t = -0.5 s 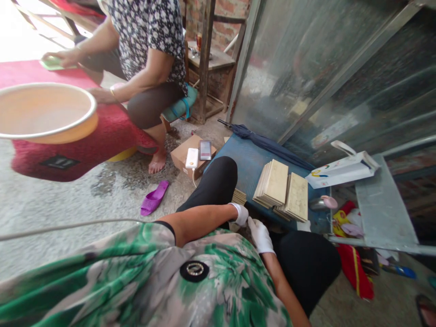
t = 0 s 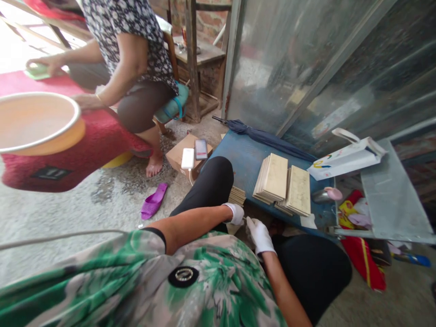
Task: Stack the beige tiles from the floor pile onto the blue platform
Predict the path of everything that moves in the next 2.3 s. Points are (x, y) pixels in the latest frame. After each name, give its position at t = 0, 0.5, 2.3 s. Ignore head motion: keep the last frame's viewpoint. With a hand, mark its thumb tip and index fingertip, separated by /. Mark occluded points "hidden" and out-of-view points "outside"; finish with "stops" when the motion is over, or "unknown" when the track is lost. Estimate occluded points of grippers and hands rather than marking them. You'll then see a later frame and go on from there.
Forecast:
left hand: (243, 226)/(238, 222) (246, 227)/(240, 227) (270, 204)/(265, 202)
right hand: (249, 218)/(246, 226) (274, 202)/(272, 207) (277, 203)/(273, 207)

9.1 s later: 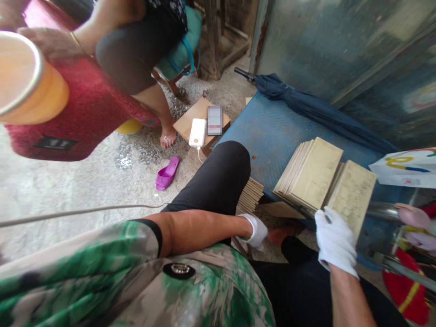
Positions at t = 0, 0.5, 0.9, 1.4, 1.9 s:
left hand: (265, 253)/(261, 245) (294, 217)/(289, 204) (296, 207)/(290, 191) (293, 192)/(288, 188) (300, 174)/(290, 179)
right hand: (320, 212)/(323, 210) (312, 209)/(312, 209) (312, 209)/(311, 208) (304, 206)/(305, 203) (296, 203)/(293, 201)

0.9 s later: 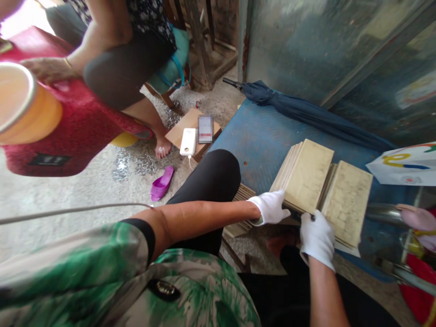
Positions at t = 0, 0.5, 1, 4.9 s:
beige rectangular tile: (309, 176) (306, 173) (304, 172) (273, 218)
left hand: (290, 214)/(284, 196) (286, 197)/(282, 193) (292, 178)/(283, 184) unknown
right hand: (308, 214)/(308, 214) (300, 211)/(302, 208) (290, 209)/(289, 206) (274, 211)/(310, 222)

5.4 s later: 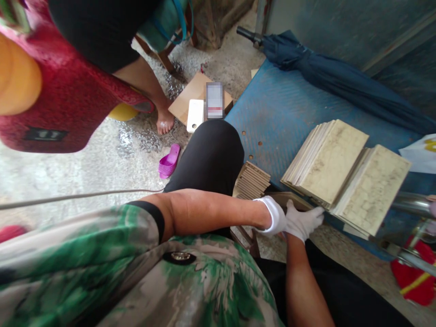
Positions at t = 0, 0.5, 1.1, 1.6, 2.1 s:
left hand: (271, 237)/(268, 230) (275, 234)/(270, 235) (298, 200)/(289, 191) (303, 204)/(296, 187) (306, 215)/(296, 182)
right hand: (289, 201)/(320, 207) (300, 203)/(310, 203) (330, 202)/(328, 202) (327, 200)/(324, 200) (328, 202)/(320, 207)

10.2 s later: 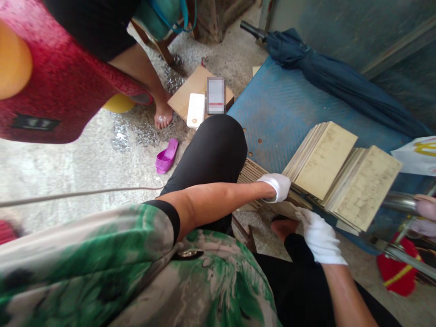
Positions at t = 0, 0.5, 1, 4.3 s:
beige rectangular tile: (289, 205) (287, 202) (289, 199) (354, 209)
left hand: (284, 194)/(281, 192) (281, 200)/(278, 195) (278, 208)/(275, 202) (306, 238)/(298, 225)

